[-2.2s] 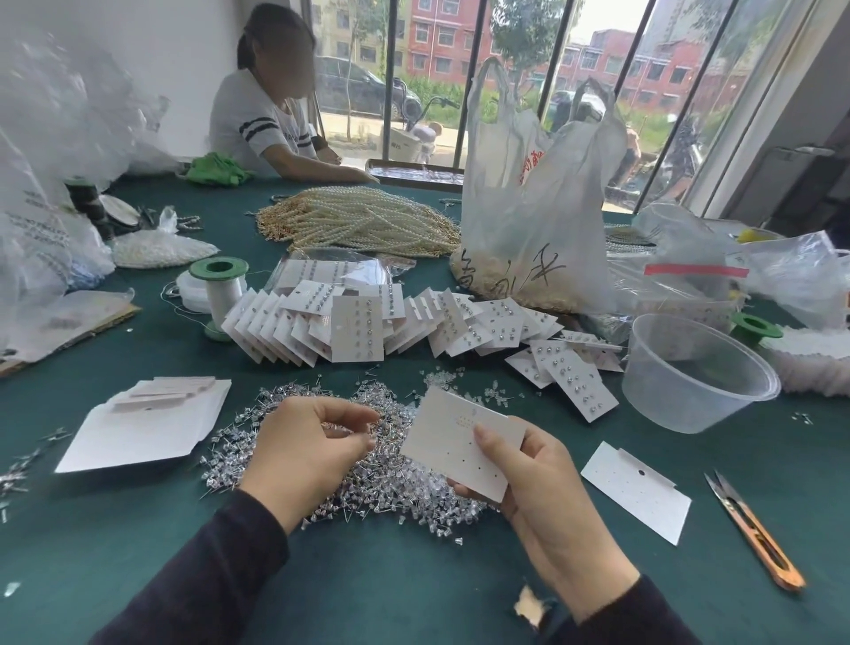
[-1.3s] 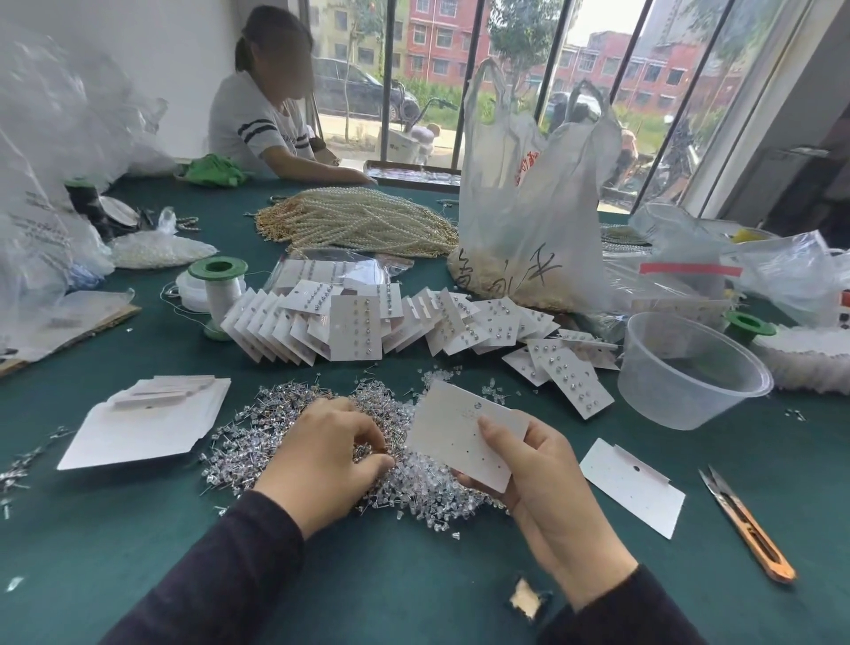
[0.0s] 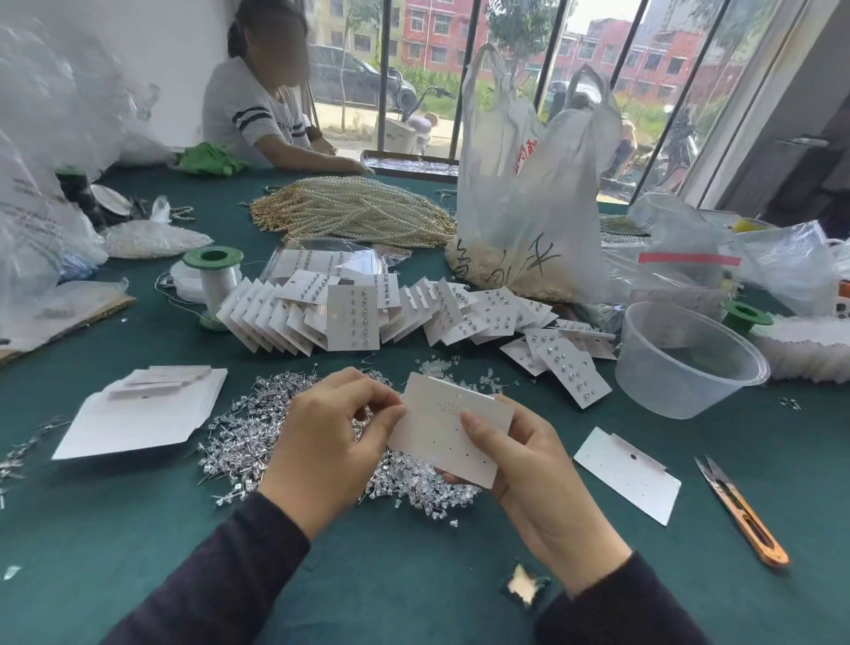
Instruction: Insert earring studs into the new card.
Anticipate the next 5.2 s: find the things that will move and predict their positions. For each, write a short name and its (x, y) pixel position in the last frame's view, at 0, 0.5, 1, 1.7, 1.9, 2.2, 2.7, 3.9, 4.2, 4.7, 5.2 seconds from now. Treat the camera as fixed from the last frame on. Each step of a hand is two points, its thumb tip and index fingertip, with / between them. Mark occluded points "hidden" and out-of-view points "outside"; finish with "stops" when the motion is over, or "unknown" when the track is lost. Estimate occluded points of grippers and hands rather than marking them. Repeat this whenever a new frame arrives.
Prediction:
white earring display card: (450, 430) (458, 428) (371, 363) (383, 378) (393, 389) (392, 389) (407, 396) stops
left hand: (397, 413)/(399, 414) (406, 442)/(414, 411) (379, 404)/(386, 398) (392, 425)/(398, 421) (399, 430)/(406, 430) (392, 425)/(406, 430) (398, 427)/(410, 439) (399, 432)/(421, 438) stops
right hand: (460, 417)/(445, 407) (478, 400)/(441, 402) (450, 443)/(448, 436) (480, 413)/(476, 420) (469, 426)/(465, 428) (459, 432)/(451, 436) (449, 434)/(444, 433) (423, 440)/(414, 443) stops

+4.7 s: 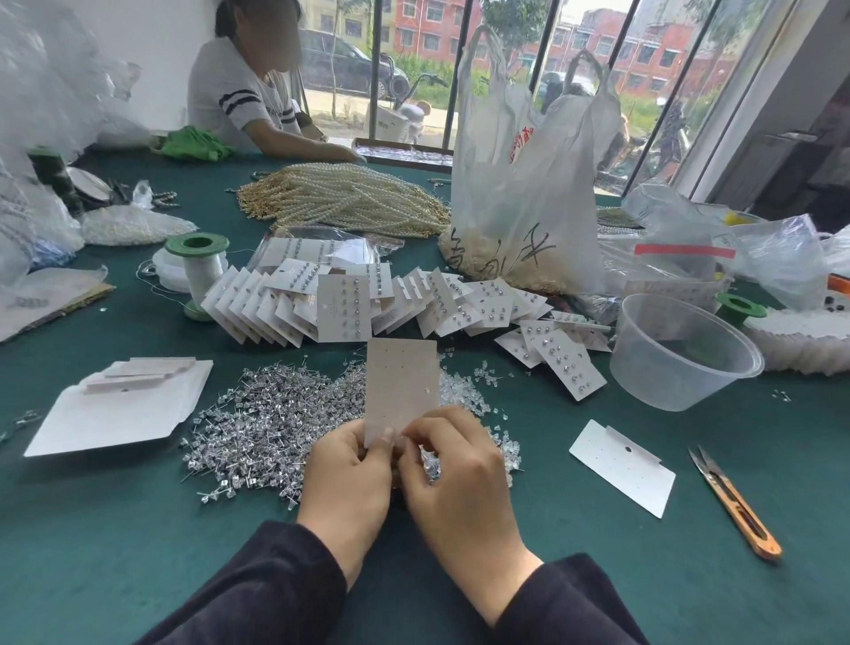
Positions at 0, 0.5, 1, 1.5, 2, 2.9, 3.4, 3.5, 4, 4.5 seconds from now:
white earring display card: (401, 391) (400, 390) (412, 378) (483, 403) (472, 421) (430, 459) (426, 469) (425, 468) (432, 435) (436, 430)
left hand: (392, 424)/(412, 429) (392, 425)/(414, 429) (422, 419)/(433, 432) (377, 420)/(374, 388) (374, 407)/(370, 409) (433, 413)/(433, 408) (433, 417)/(432, 419) (432, 416)/(429, 418) (478, 450)/(444, 422) (420, 446)/(439, 425)
right hand: (409, 435)/(407, 439) (410, 432)/(405, 435) (433, 419)/(425, 424) (500, 383)/(498, 378) (497, 389)/(471, 374) (448, 411)/(408, 399) (437, 418)/(396, 408) (439, 420)/(396, 409) (440, 421)/(408, 407) (428, 432)/(433, 414)

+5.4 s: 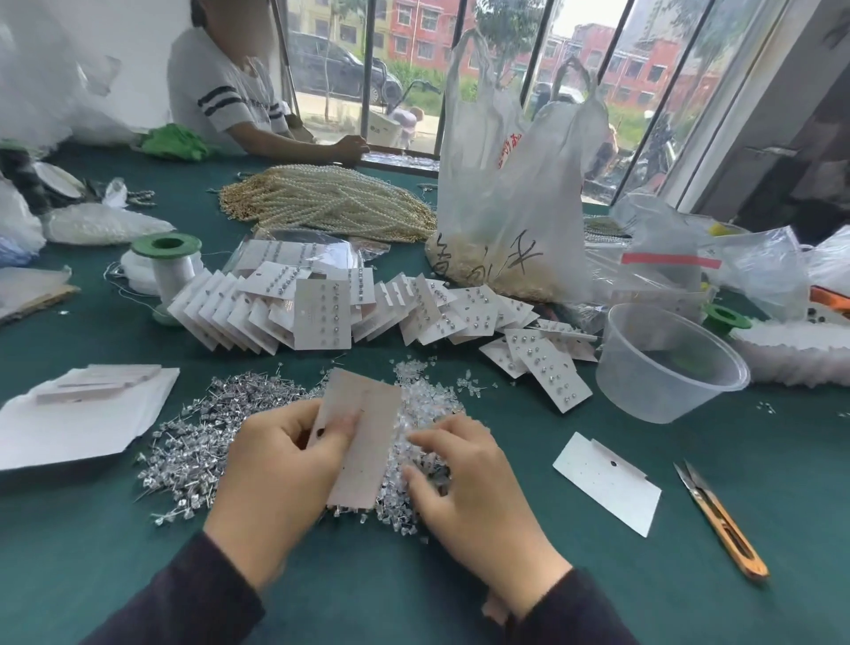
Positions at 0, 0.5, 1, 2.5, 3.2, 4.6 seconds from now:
white earring display card: (355, 438) (350, 457) (371, 472) (372, 464) (374, 464) (483, 433)
left hand: (361, 396)/(373, 416) (353, 417)/(363, 435) (381, 433)/(367, 465) (389, 441)/(357, 485) (395, 433)/(362, 484) (330, 419)/(327, 426)
right hand: (405, 460)/(400, 433) (414, 435)/(418, 445) (395, 443)/(399, 445) (393, 439)/(390, 439) (392, 436)/(388, 434) (470, 416)/(451, 390)

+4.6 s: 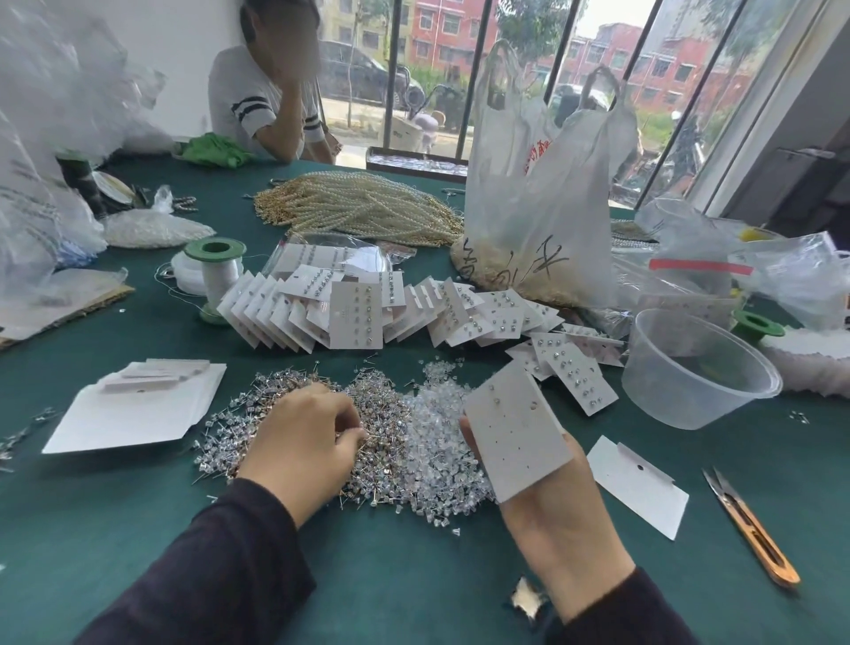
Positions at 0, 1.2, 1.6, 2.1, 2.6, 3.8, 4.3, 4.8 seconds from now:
white earring display card: (515, 431) (481, 454) (479, 456) (476, 458) (471, 458) (423, 410) (431, 423) (409, 439)
left hand: (366, 415)/(363, 421) (456, 442)/(462, 440) (449, 442)/(459, 439) (460, 451)/(460, 449) (453, 439)/(450, 446) (411, 426)/(436, 392) (423, 443)/(450, 403) (421, 423)/(436, 435)
right hand: (503, 415)/(484, 390) (463, 429)/(430, 411) (462, 426)/(428, 410) (453, 433)/(420, 414) (447, 436)/(427, 421) (442, 433)/(453, 424) (460, 420)/(454, 420) (461, 425)/(459, 414)

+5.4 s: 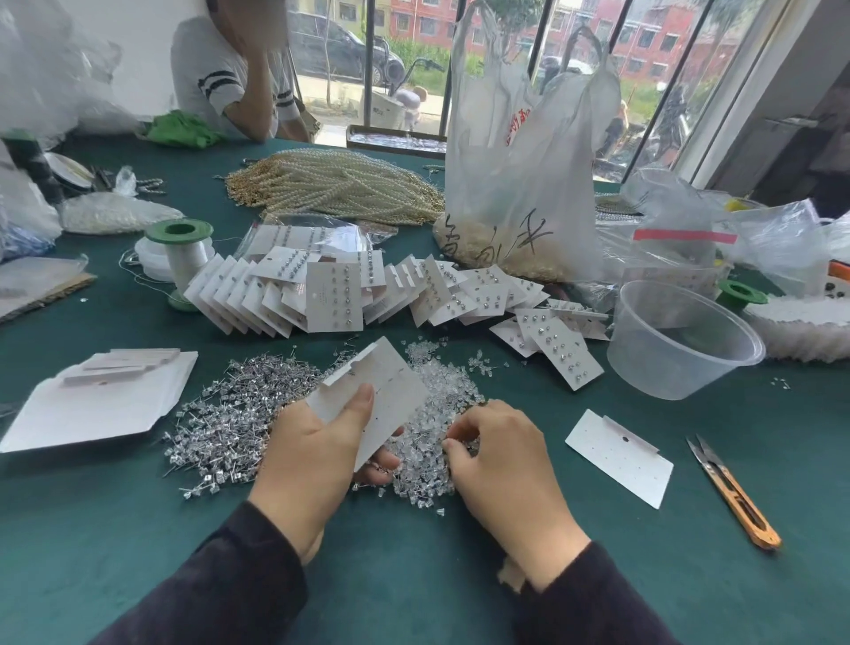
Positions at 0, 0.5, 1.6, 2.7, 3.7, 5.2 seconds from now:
white earring display card: (368, 402) (370, 405) (379, 419) (385, 429) (387, 438) (398, 426)
left hand: (372, 380)/(387, 399) (377, 385)/(390, 395) (385, 403)/(393, 412) (396, 413)/(408, 433) (396, 420)/(403, 451) (442, 405)/(405, 462)
right hand: (443, 429)/(440, 436) (432, 415)/(427, 400) (436, 412)/(425, 409) (417, 422)/(412, 426) (412, 429)/(404, 437) (420, 419)/(417, 429)

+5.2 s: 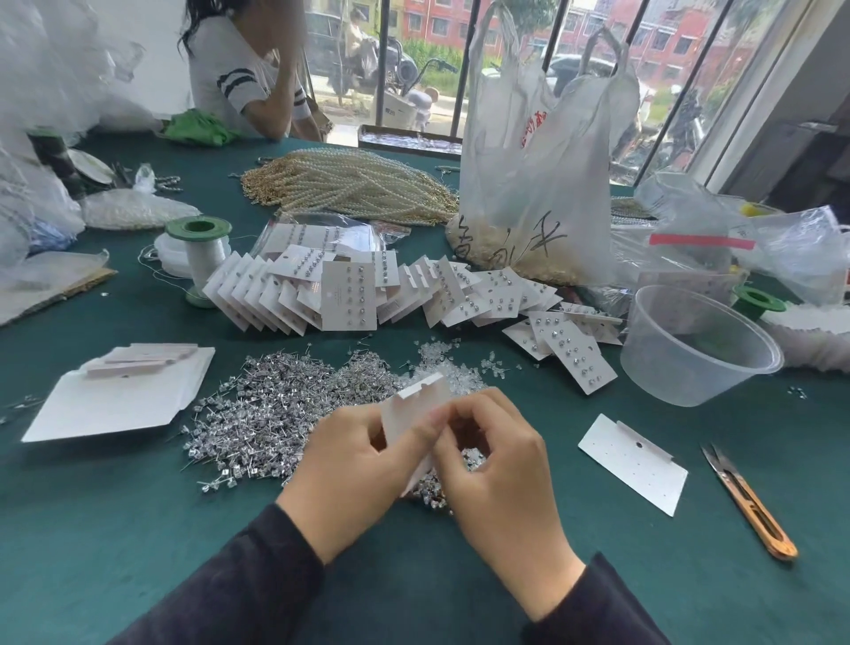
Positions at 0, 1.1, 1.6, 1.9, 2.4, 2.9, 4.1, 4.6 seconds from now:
white earring display card: (414, 426) (486, 391) (464, 411) (449, 423) (447, 424) (447, 423) (382, 395) (391, 414)
left hand: (460, 406)/(420, 462) (359, 395)/(362, 398) (454, 406)/(445, 410) (429, 398)/(427, 407) (434, 397)/(428, 407) (441, 400)/(431, 412) (381, 383)/(392, 377) (388, 397)/(402, 403)
right hand: (435, 420)/(432, 429) (466, 398)/(442, 383) (442, 410)/(411, 392) (424, 424)/(392, 403) (416, 432)/(385, 405) (412, 434)/(377, 408) (441, 428)/(444, 431) (457, 403)/(456, 404)

